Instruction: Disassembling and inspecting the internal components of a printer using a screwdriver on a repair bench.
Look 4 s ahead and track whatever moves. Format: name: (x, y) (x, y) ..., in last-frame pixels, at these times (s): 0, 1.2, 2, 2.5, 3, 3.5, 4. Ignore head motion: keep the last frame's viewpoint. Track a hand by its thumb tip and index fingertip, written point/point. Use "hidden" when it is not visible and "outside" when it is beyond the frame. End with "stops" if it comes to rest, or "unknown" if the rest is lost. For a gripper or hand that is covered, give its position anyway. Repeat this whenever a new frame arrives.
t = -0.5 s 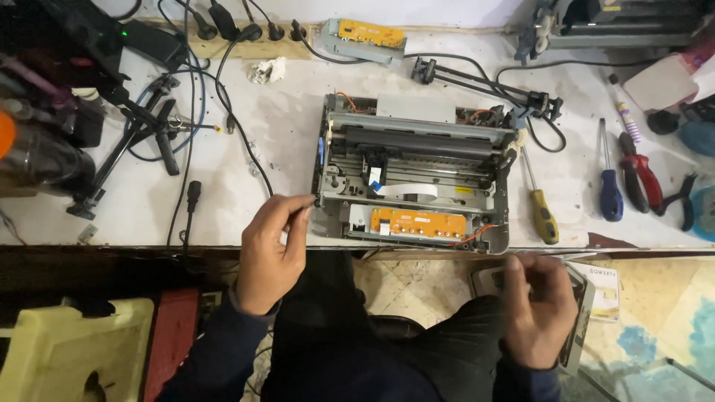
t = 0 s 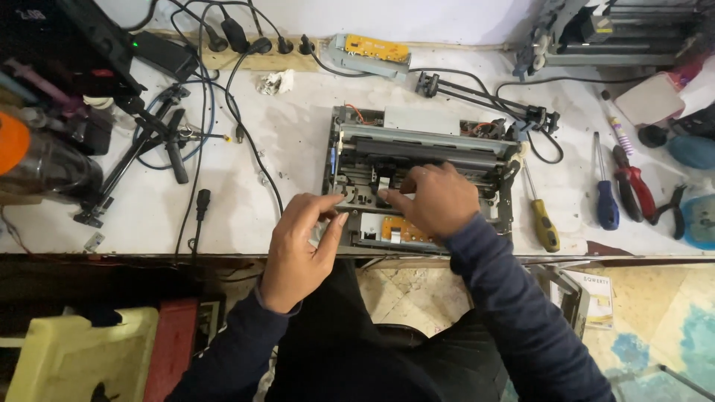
white flat ribbon cable: (384, 184) (384, 183) (387, 177) (390, 182) (393, 180) (392, 194) (412, 199)
small blue plastic tab: hidden (386, 194) (391, 186) (386, 185) (350, 170) (320, 157) (296, 146)
left hand: (344, 218)/(344, 200) (352, 223)/(352, 212) (351, 218)/(351, 206) (389, 191)/(387, 195) (323, 154)/(325, 154) (294, 148)/(291, 153) (281, 148)/(285, 136)
right hand: (385, 198)/(407, 195) (391, 193)/(396, 192) (398, 184)/(399, 183) (397, 189)/(396, 190) (402, 189)/(398, 177) (397, 205)/(399, 187) (516, 227)/(521, 211)

